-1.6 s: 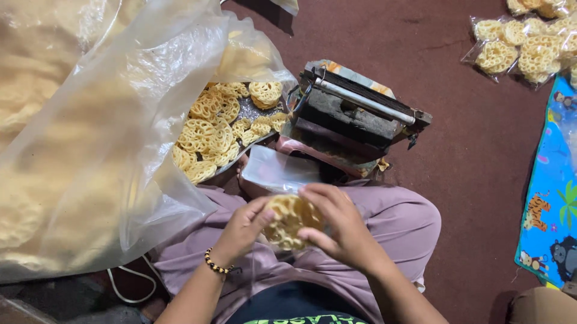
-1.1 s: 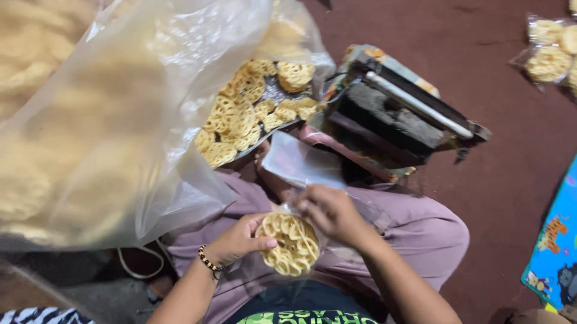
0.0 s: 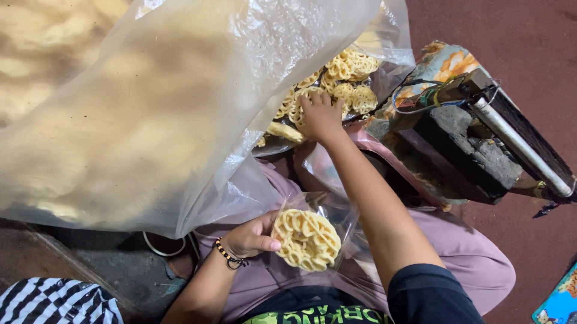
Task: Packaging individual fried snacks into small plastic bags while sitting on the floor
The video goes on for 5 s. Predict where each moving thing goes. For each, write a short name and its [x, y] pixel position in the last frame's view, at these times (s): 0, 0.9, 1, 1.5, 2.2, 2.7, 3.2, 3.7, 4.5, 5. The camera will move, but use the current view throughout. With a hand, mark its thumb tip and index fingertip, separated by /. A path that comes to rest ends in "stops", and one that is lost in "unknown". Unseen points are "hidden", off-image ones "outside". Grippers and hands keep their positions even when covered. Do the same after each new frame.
small clear plastic bag: [314, 236] [334, 231] [346, 248] [353, 284] outside [416, 312] [418, 311] [443, 294] [493, 240] [453, 182]
round yellow lattice cracker: [306, 239] [330, 236] [343, 254] [346, 301] outside outside outside [437, 290] [488, 244] [435, 197]
round pale lattice cracker: [309, 106] [373, 169] [389, 224] [404, 296] outside outside outside [462, 300] [517, 244] [466, 185]
left hand: [281, 248]/[303, 219] [316, 249]/[323, 212] [328, 262]/[337, 224] [357, 300]/[362, 253] outside/[419, 294] [407, 322]/[414, 254] [409, 299]/[424, 283] [406, 285]/[405, 286] [469, 203]/[470, 203] [468, 125]/[464, 127]
right hand: [301, 128]/[303, 99] [391, 160]/[386, 130] [401, 204]/[384, 171] [405, 280]/[407, 253] outside [490, 311]/[478, 273] [476, 295]/[464, 288] [492, 313]/[491, 317] [548, 250]/[544, 247] [521, 178]/[518, 179]

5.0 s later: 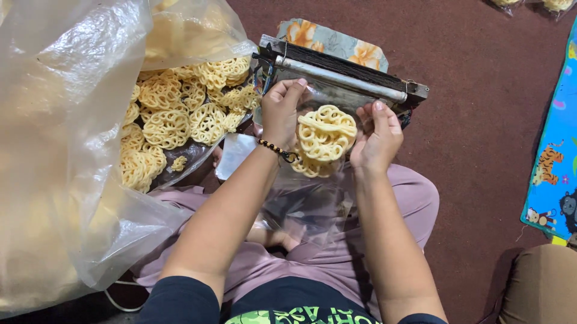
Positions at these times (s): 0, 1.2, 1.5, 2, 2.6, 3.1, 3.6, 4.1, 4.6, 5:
small clear plastic bag: [326, 133] [297, 239] [297, 272] outside [463, 93] hidden hidden hidden hidden hidden
round yellow lattice cracker: [319, 153] [294, 249] [295, 287] outside [460, 104] hidden hidden hidden hidden hidden
round pale lattice cracker: [326, 131] [295, 233] [297, 270] outside [468, 91] hidden hidden hidden hidden hidden
small clear plastic bag: hidden hidden hidden hidden [290, 244] [288, 216] [289, 218] [274, 214] [208, 250] [188, 232]
round pale lattice cracker: [208, 123] [208, 123] [208, 123] [208, 123] [208, 123] [208, 123] [208, 123] [208, 123] [204, 126] [214, 108]
left hand: [303, 82]/[304, 84] [275, 228]/[281, 225] [271, 272]/[278, 265] outside [252, 264]/[249, 210] [319, 257]/[321, 242] [270, 196]/[257, 164] [214, 192]/[204, 161] [189, 231]/[198, 237] [183, 231]/[189, 229]
right hand: [378, 104]/[379, 105] [331, 229]/[326, 217] [340, 261]/[327, 259] outside/[324, 287] [479, 178]/[456, 145] [308, 204]/[312, 180] [313, 198]/[308, 197] [316, 203]/[312, 186] [204, 143]/[201, 120] [219, 121]/[209, 103]

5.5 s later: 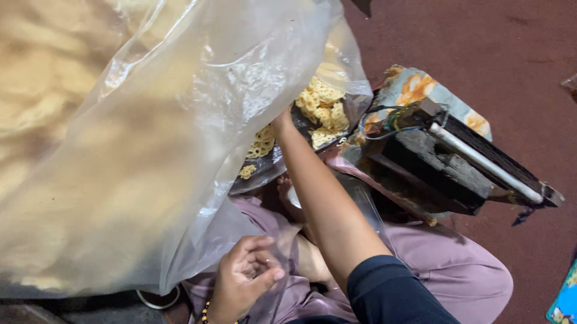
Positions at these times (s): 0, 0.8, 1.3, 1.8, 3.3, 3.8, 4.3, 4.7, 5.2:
small clear plastic bag: [275, 270] [332, 289] [385, 289] outside outside outside outside outside outside
round golden lattice cracker: hidden [377, 223] [380, 276] [395, 296] outside outside outside outside outside
round pale lattice cracker: [328, 168] [394, 280] [391, 321] outside [405, 322] outside [384, 320] outside outside
left hand: [281, 271]/[272, 246] [317, 253]/[318, 250] [353, 281]/[380, 259] [363, 296]/[390, 272] outside outside/[382, 288] [366, 292]/[374, 271] outside/[392, 311] outside/[404, 319]
right hand: [256, 87]/[260, 89] [402, 282]/[394, 251] outside/[404, 322] outside [417, 313]/[397, 289] outside/[393, 312] outside outside outside

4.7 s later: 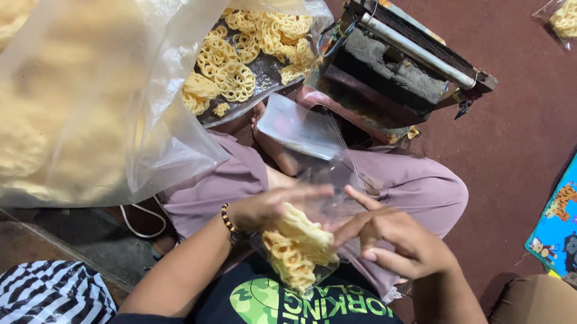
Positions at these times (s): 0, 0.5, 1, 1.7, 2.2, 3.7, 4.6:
small clear plastic bag: [302, 245] [321, 225] [335, 200] [356, 151] [375, 140] [379, 105] [378, 142]
round golden lattice cracker: [288, 259] [311, 240] [320, 214] [339, 159] [367, 150] [369, 120] hidden
round pale lattice cracker: [306, 231] [323, 216] [332, 196] [352, 145] [372, 133] [384, 97] hidden
left hand: [282, 207]/[328, 188] [321, 221]/[333, 185] [320, 194]/[332, 175] [330, 128]/[328, 135] [341, 143]/[343, 143] [370, 49]/[372, 55] [373, 137]/[374, 138]
right hand: [365, 251]/[369, 255] [367, 230]/[374, 226] [382, 188]/[381, 183] [416, 160]/[418, 136] [413, 166]/[411, 165] [434, 90]/[432, 93] [388, 146]/[392, 137]

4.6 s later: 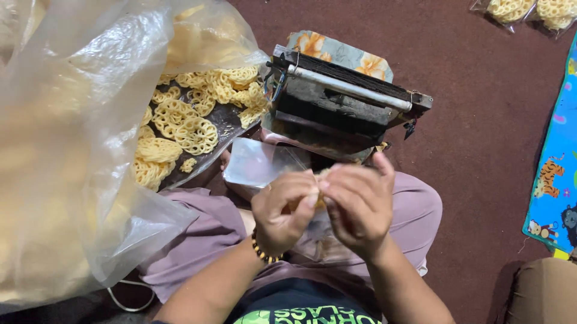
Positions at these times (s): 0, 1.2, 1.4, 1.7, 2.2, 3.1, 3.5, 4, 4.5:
small clear plastic bag: [319, 193] [299, 252] [307, 240] [328, 184] [335, 137] [335, 134] [336, 135] [336, 134] [332, 139]
round golden lattice cracker: hidden [291, 268] [299, 254] [324, 200] [328, 154] [331, 151] [332, 152] [330, 152] [326, 158]
round pale lattice cracker: hidden [304, 237] [310, 228] [329, 173] [335, 130] [337, 127] [338, 128] [336, 128] [333, 132]
left hand: [311, 191]/[314, 190] [287, 251]/[289, 228] [293, 224]/[308, 218] [320, 149]/[320, 150] [325, 95]/[327, 95] [326, 94]/[327, 94] [326, 93]/[328, 94] [325, 93]/[328, 93] [322, 101]/[325, 102]
right hand: [330, 195]/[332, 185] [334, 267]/[331, 200] [353, 207]/[342, 200] [376, 146]/[370, 148] [378, 111]/[376, 113] [379, 110]/[378, 112] [380, 109]/[379, 111] [380, 110]/[379, 111] [378, 117]/[376, 116]

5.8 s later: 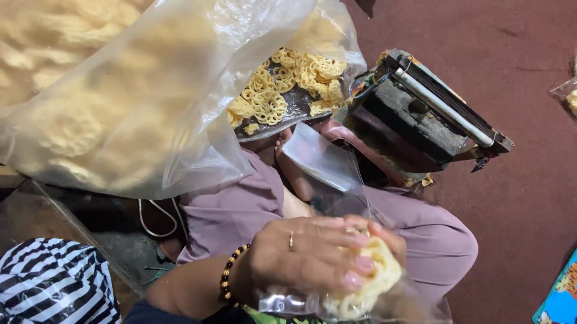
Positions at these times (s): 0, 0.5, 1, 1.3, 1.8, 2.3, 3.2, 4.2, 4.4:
small clear plastic bag: hidden [339, 215] [339, 215] [332, 215] [329, 215] [338, 211] [252, 176] [246, 158] [247, 162]
left hand: [333, 290]/[353, 267] outside/[479, 323] outside [325, 221]/[338, 210] [315, 181]/[324, 161] [313, 160]/[329, 141] [236, 171]/[245, 171] [235, 163]/[244, 165] [234, 168]/[234, 166]
right hand: [365, 258]/[372, 226] [539, 196]/[529, 166] [366, 169]/[368, 154] [321, 185]/[325, 171] [336, 199]/[342, 167] [357, 211]/[366, 165] [320, 83]/[328, 79] [278, 103]/[276, 94] [280, 105]/[283, 105]

